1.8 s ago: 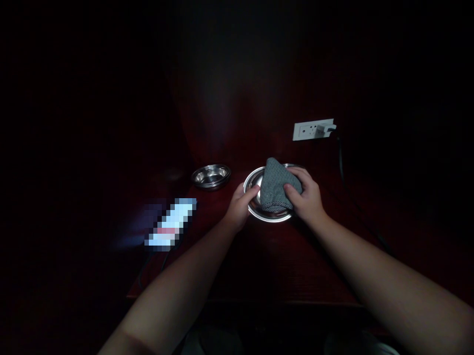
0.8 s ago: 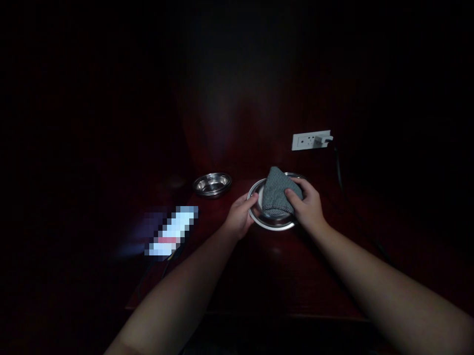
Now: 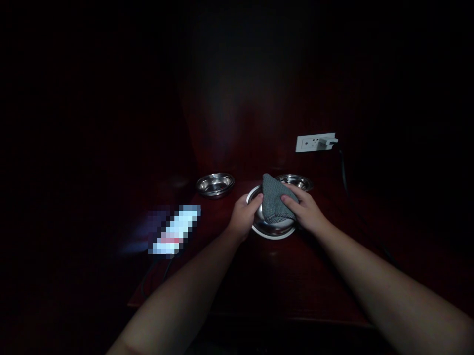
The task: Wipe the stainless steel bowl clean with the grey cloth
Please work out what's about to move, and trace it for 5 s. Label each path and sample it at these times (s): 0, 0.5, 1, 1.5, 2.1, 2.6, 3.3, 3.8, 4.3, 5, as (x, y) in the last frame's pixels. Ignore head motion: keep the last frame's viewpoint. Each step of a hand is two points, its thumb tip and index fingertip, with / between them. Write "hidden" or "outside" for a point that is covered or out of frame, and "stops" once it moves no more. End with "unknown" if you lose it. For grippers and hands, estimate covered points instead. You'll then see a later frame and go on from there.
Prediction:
left hand: (263, 194)/(264, 194) (269, 200)/(265, 192) (266, 201)/(264, 193) (266, 199)/(263, 190) (265, 199)/(265, 192) (254, 199)/(262, 194) (256, 192)/(263, 191) (255, 199)/(263, 197) (258, 195)/(264, 195) (260, 196)/(263, 197)

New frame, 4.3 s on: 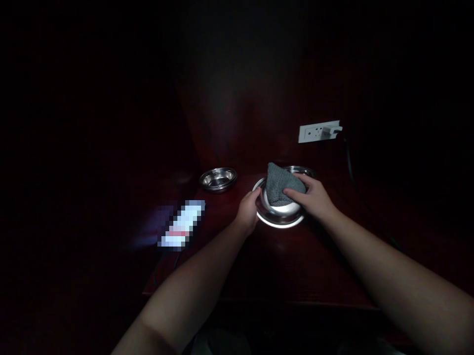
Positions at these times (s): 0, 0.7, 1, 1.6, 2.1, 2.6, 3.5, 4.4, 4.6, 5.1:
stainless steel bowl: (280, 200) (281, 206) (281, 211) (282, 197) (279, 201) stops
grey cloth: (283, 185) (280, 189) (279, 194) (288, 179) (284, 183) (284, 182) (288, 180) stops
left hand: (261, 187)/(267, 187) (263, 188)/(266, 190) (264, 190)/(267, 193) (274, 195)/(268, 182) (275, 194)/(266, 182) (270, 189)/(265, 182) (274, 196)/(269, 184) stops
right hand: (283, 191)/(284, 179) (280, 194)/(281, 182) (281, 198)/(277, 186) (287, 185)/(290, 175) (284, 190)/(284, 180) stops

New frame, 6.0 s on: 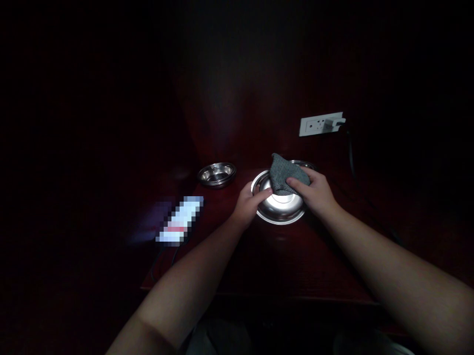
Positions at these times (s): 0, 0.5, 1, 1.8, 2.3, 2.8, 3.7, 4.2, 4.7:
left hand: (273, 191)/(269, 181) (273, 191)/(270, 180) (274, 191)/(270, 180) (269, 188)/(269, 178) (279, 195)/(276, 179) (276, 192)/(271, 178) (275, 193)/(273, 178) (270, 185)/(267, 177) (273, 188)/(250, 175)
right hand: (285, 180)/(286, 173) (285, 180)/(285, 173) (286, 180)/(286, 174) (287, 179)/(287, 174) (292, 175)/(292, 171) (286, 182)/(285, 171) (286, 181)/(286, 170) (287, 180)/(290, 164) (281, 188)/(284, 165)

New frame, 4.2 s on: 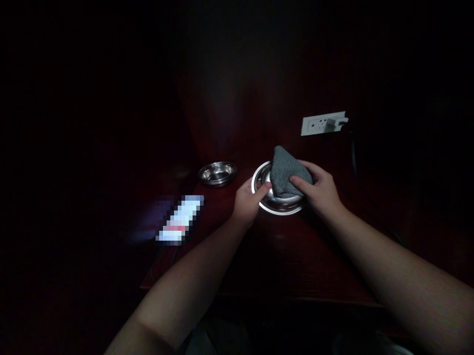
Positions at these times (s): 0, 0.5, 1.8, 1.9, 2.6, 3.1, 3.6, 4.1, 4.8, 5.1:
grey cloth: (288, 174) (283, 177) (283, 186) (283, 186) (286, 181) (291, 178) (291, 179) (286, 181) (292, 175) (289, 178)
left hand: (272, 184)/(268, 176) (274, 188)/(251, 175) (278, 191)/(263, 176) (279, 191)/(263, 176) (264, 188)/(254, 170) (273, 195)/(276, 178) (274, 190)/(275, 190) (268, 191)/(262, 195) (267, 185)/(270, 184) (263, 181)/(267, 179)
right hand: (289, 179)/(292, 163) (282, 187)/(286, 164) (283, 186)/(288, 170) (282, 187)/(288, 169) (288, 179)/(292, 168) (290, 177)/(294, 167) (289, 179)/(293, 168) (287, 180)/(291, 170) (295, 174)/(299, 165) (291, 177)/(294, 166)

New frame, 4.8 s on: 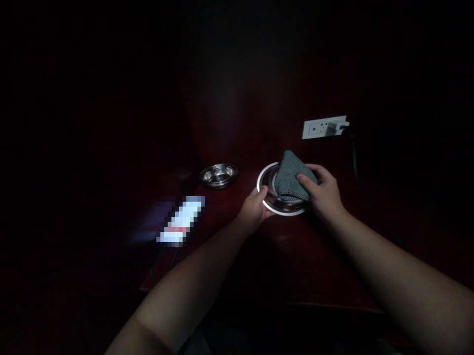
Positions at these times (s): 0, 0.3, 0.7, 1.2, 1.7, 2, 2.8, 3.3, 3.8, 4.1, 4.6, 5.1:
grey cloth: (293, 177) (291, 180) (287, 186) (292, 181) (288, 183) (286, 184) (290, 185) stops
right hand: (297, 176)/(300, 168) (292, 179)/(295, 168) (289, 183)/(290, 173) (294, 177)/(297, 167) (290, 181)/(293, 171) (288, 182)/(291, 172) (289, 183)/(291, 175) (290, 183)/(294, 172) stops

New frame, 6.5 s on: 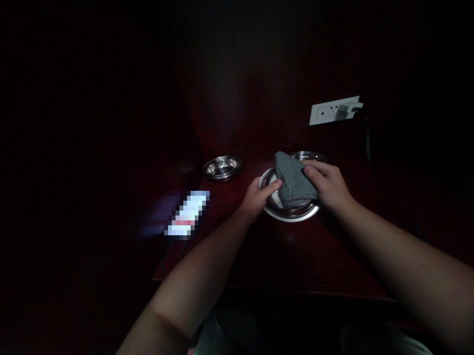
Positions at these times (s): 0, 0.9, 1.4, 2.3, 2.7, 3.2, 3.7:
stainless steel bowl: (290, 193) (287, 195) (289, 184) (289, 194) (283, 189) stops
grey cloth: (295, 181) (294, 181) (299, 172) (294, 181) (291, 179) stops
left hand: (283, 181)/(280, 177) (280, 183)/(277, 175) (266, 169)/(272, 169) (282, 184)/(265, 173) (283, 183)/(263, 171) (273, 176)/(263, 172) (269, 176)/(259, 171)
right hand: (303, 167)/(295, 167) (303, 166)/(295, 173) (309, 158)/(304, 167) (304, 161)/(307, 170) (288, 173)/(292, 170) (288, 175)/(297, 160) (288, 176)/(290, 164)

